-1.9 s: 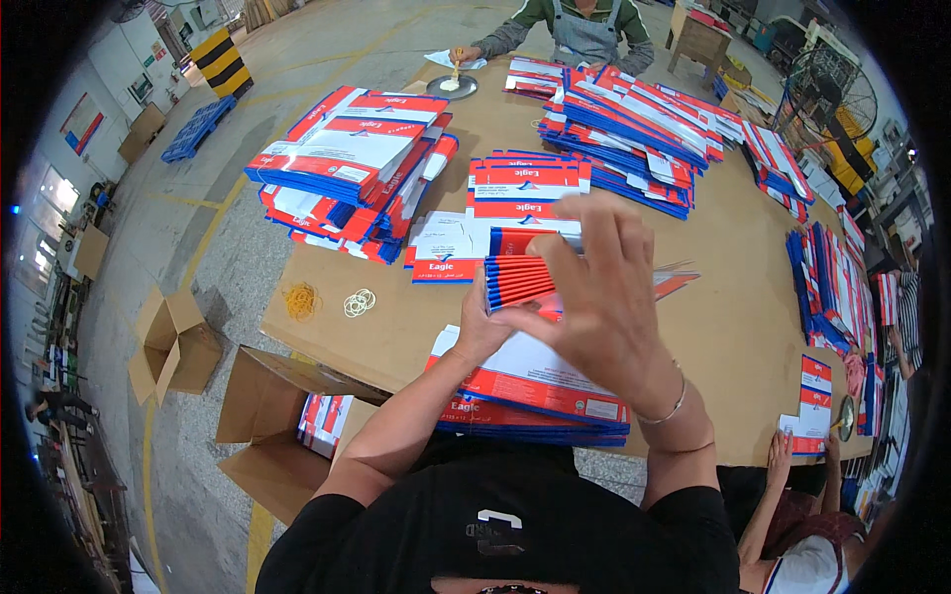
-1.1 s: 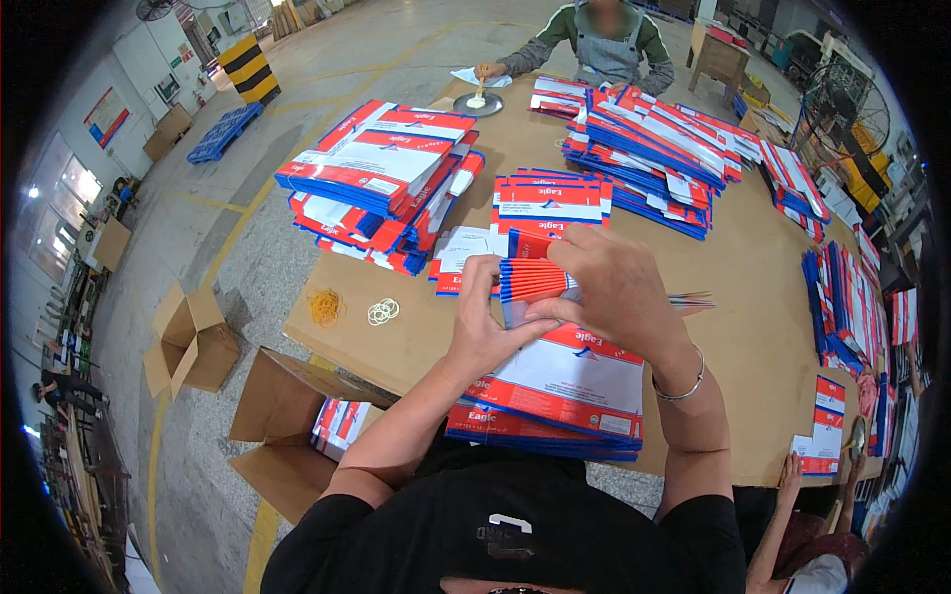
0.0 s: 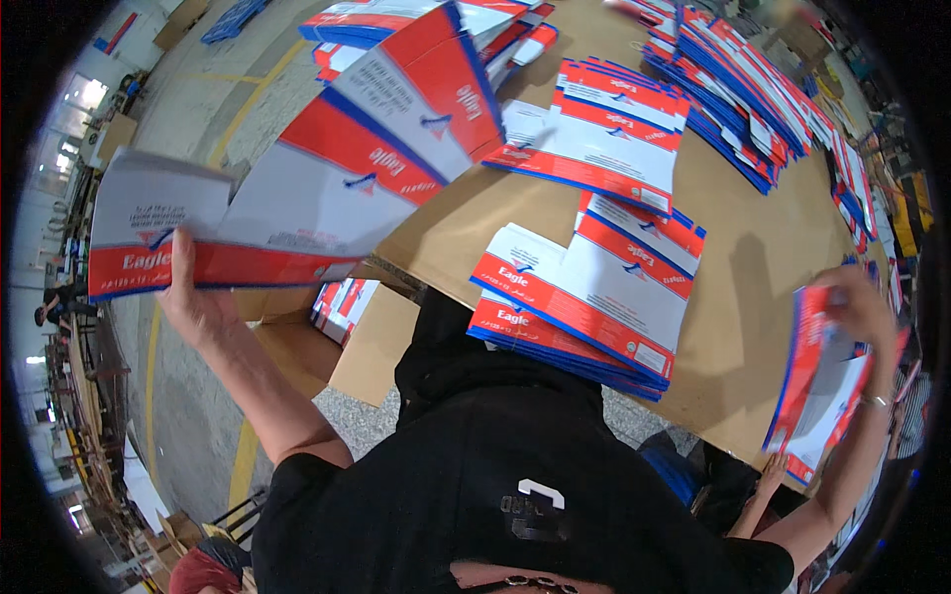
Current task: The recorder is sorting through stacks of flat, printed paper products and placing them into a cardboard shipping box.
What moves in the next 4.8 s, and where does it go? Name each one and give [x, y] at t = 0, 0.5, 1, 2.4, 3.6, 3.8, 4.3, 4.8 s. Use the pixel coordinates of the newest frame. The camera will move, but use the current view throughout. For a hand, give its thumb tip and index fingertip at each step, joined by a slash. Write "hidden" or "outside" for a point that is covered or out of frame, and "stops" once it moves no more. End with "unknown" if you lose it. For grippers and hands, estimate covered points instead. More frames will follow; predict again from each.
bundle of flat Eagle cartons: [312, 186] [286, 387] [260, 393] [577, 210] [642, 233] [639, 238] [626, 223] [617, 234]
flat Eagle carton: [820, 379] [765, 327] stops
left hand: [186, 236]/[162, 219] [212, 412]/[189, 389] [197, 428]/[177, 417] [532, 185]/[517, 124] [605, 240]/[591, 170] [602, 238]/[591, 170] [597, 227]/[586, 171] [592, 238]/[563, 152]
right hand: [832, 328]/[825, 294] [522, 195]/[520, 188] [433, 173]/[437, 173] [591, 146]/[594, 129] [591, 171]/[586, 159] [595, 168]/[593, 158] [600, 190]/[612, 176] [635, 115]/[603, 137]

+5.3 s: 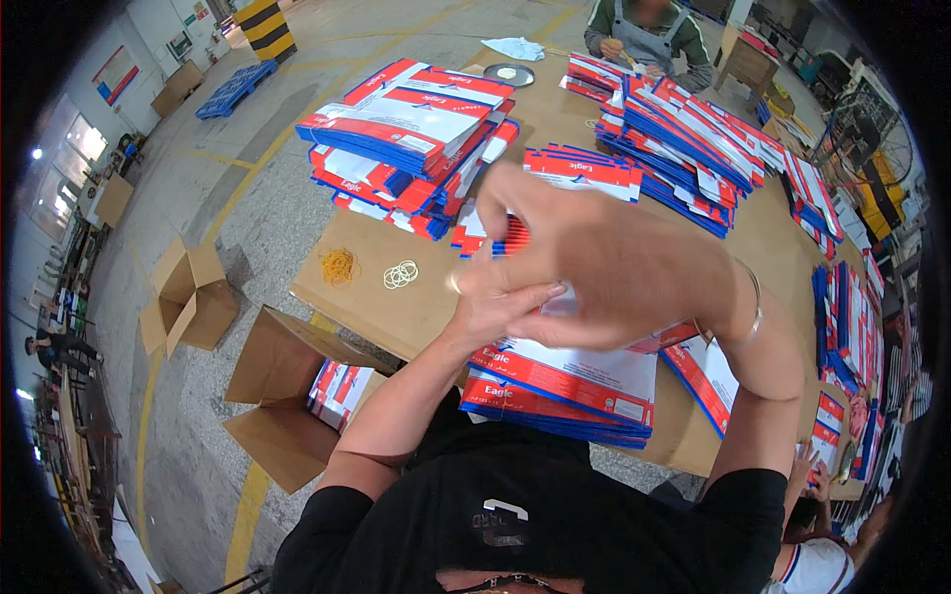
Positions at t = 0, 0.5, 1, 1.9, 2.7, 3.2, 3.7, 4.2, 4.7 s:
bundle of flat Eagle cartons: [562, 309] [562, 269] [562, 258] [488, 202] [396, 99] [423, 114] stops
flat Eagle carton: [710, 371] [710, 371] [710, 371] [710, 371] [710, 371] [710, 371] [710, 371] [710, 371] [751, 373]
white rubber band: [571, 244] [580, 264] [550, 243] hidden hidden hidden hidden hidden hidden
stack of flat Eagle cartons: [580, 175] [580, 175] [580, 175] [580, 175] [580, 175] [580, 175] [573, 223] [567, 215] [581, 225]
left hand: [561, 294]/[538, 234] [561, 275]/[534, 228] [542, 287]/[515, 243] [303, 226]/[331, 216] [435, 310]/[435, 311] [426, 302]/[426, 305] [475, 287]/[462, 260] [471, 250]/[459, 229] [463, 251]/[457, 231]
right hand: [527, 312]/[476, 283] [621, 278]/[619, 261] [582, 288]/[597, 273] [610, 183]/[600, 142] [425, 98]/[430, 96] [560, 189]/[565, 189] [626, 293]/[647, 272] [593, 265]/[623, 241] [688, 416]/[697, 368]

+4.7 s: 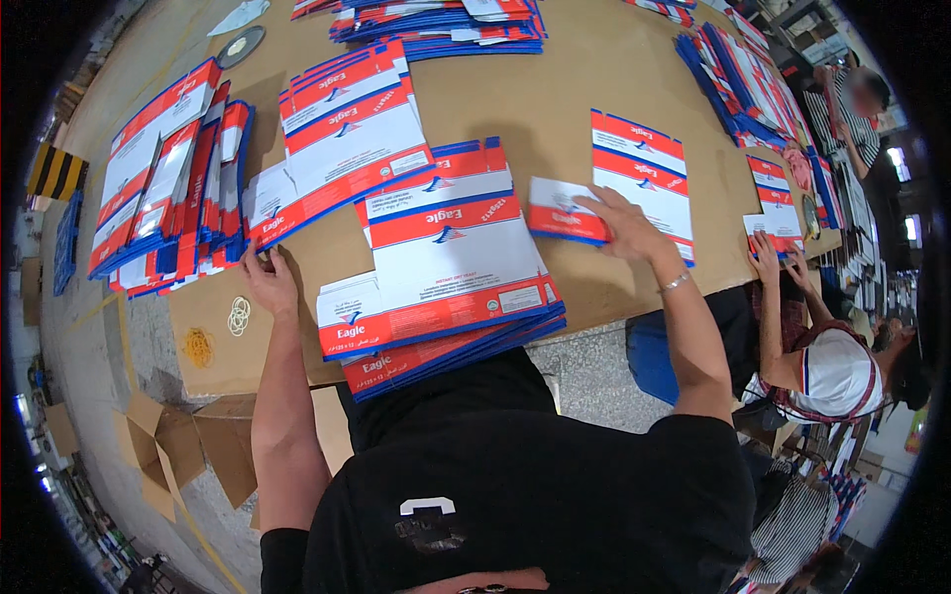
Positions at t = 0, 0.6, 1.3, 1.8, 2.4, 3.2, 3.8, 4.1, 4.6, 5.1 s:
flat Eagle carton: [639, 190] [649, 207] stops
stack of flat Eagle cartons: [349, 146] [304, 174] stops
flat Eagle carton: [453, 255] [453, 255] [453, 255] [461, 244] [462, 222] [460, 225] [451, 219] [449, 216] [444, 212] [491, 183]
left hand: [273, 251]/[254, 239] [362, 327]/[331, 303] [408, 333]/[376, 276] [404, 333]/[374, 283] [401, 328]/[375, 282] [392, 320]/[366, 275] [383, 325]/[367, 305] [372, 319]/[361, 307] [376, 319]/[367, 312] [410, 300]/[402, 286]
right hand: [602, 253]/[580, 200] [558, 263]/[556, 226] [515, 271]/[517, 243] [545, 256]/[547, 237] [544, 255]/[555, 225] [545, 258]/[553, 233] [551, 244]/[557, 220] [555, 250]/[566, 221] [564, 246]/[579, 205] [545, 266]/[549, 237]

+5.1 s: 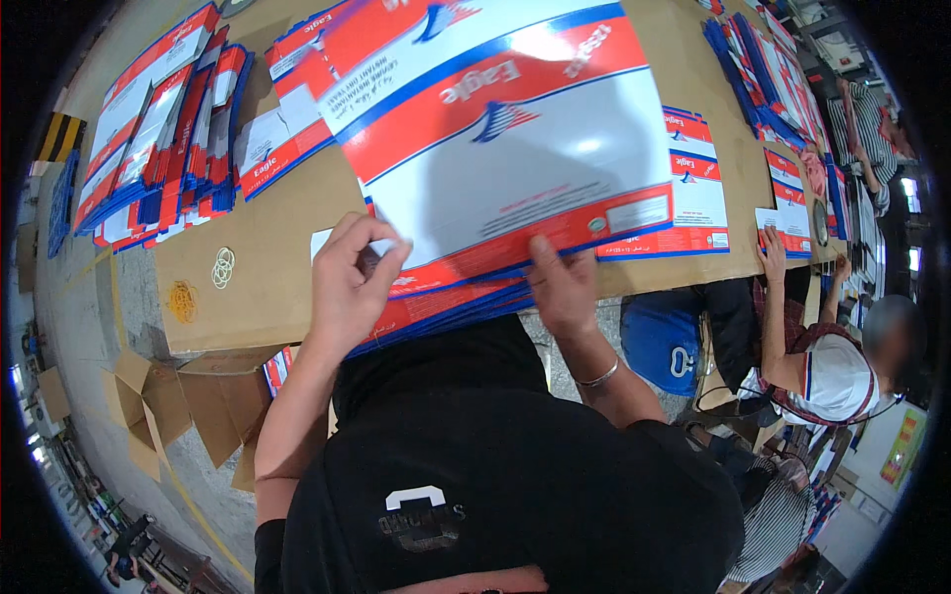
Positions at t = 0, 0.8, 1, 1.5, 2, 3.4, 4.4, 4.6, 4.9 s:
flat Eagle carton: [498, 134] [667, 181] [667, 181] [667, 181] [667, 181] hidden hidden hidden hidden
flat Eagle carton: hidden [452, 196] [452, 196] [451, 199] [451, 180] [650, 188] hidden hidden hidden
flat Eagle carton: hidden hidden hidden hidden hidden [421, 180] [647, 160] [659, 190] [634, 202]
left hand: [399, 256]/[392, 241] [390, 289]/[363, 215] [387, 287]/[360, 218] [381, 282]/[356, 227] [362, 272]/[345, 256] [354, 271]/[333, 258] [379, 326]/[352, 252] [394, 349]/[374, 269] [377, 339]/[362, 261]
right hand: [550, 229]/[556, 199] [694, 223]/[714, 221] [576, 208]/[590, 184] [533, 221]/[558, 183] [567, 207]/[567, 200] [516, 217]/[521, 200] [711, 188]/[716, 169] [712, 200]/[724, 183] [511, 302]/[476, 253]

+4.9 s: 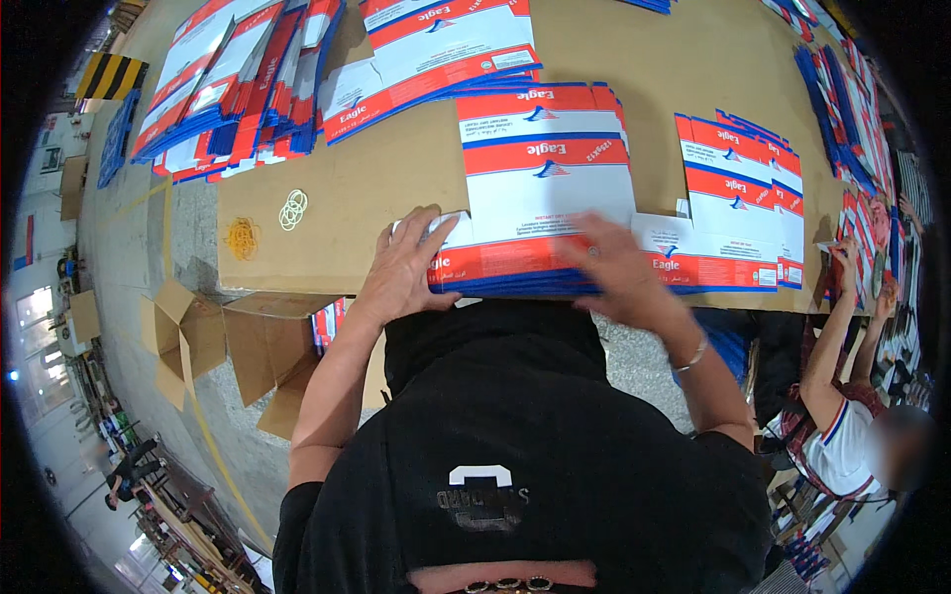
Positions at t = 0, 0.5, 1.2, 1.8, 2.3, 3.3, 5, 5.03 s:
flat Eagle carton: [728, 212] [728, 212] [728, 212] [728, 212] [728, 212] [748, 217] [757, 223] [757, 223]
left hand: [452, 302]/[453, 221] [452, 266]/[423, 218] [442, 254]/[431, 251] [321, 231]/[323, 235] [242, 219]/[245, 227] [437, 297]/[440, 210] [456, 281]/[456, 189] [461, 281]/[461, 189]
right hand: [592, 293]/[571, 237] [535, 292]/[508, 249] [533, 290]/[511, 250] [536, 285]/[513, 245] [549, 281]/[527, 241] [694, 303]/[688, 224] [621, 239]/[637, 196] [611, 238]/[627, 200]

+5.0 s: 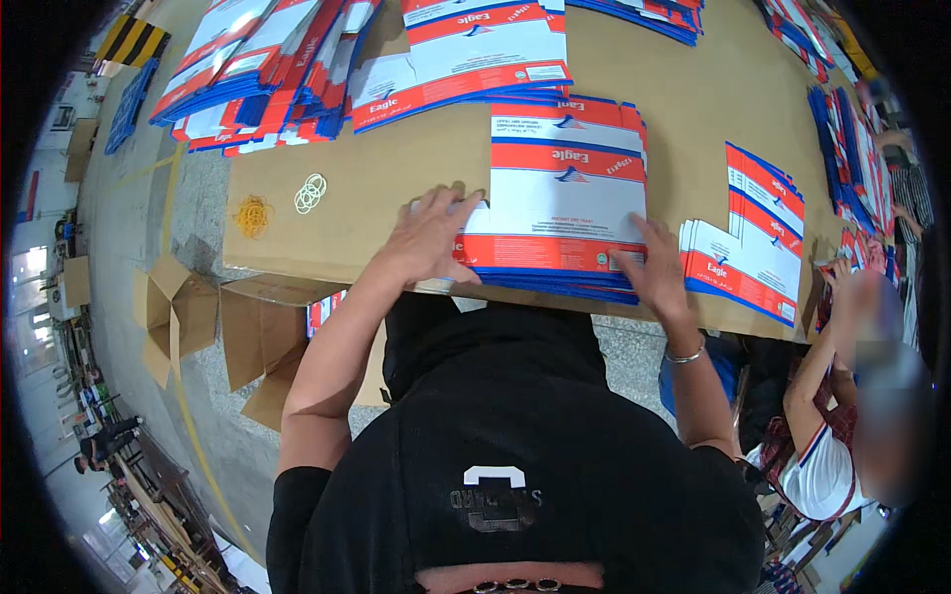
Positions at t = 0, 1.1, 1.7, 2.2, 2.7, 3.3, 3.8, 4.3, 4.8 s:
flat Eagle carton: [568, 193] [587, 166] [589, 170] [564, 156] [498, 37] [490, 39] stops
flat Eagle carton: hidden hidden hidden hidden [563, 195] [563, 195] [563, 195] [587, 182] [594, 178]
left hand: [469, 283]/[478, 193] [459, 235]/[441, 224] [445, 236]/[452, 227] [437, 230]/[444, 217] [440, 247]/[429, 208] [474, 277]/[472, 197] [475, 273]/[480, 187] [477, 242]/[461, 211] [465, 234]/[442, 230]
right hand: [617, 253]/[635, 218] [644, 267]/[650, 250] [633, 265]/[635, 258] [647, 250]/[648, 224] [581, 77]/[580, 67] [570, 274]/[573, 229] [616, 234]/[648, 201] [647, 240]/[653, 223] [663, 254]/[670, 235]

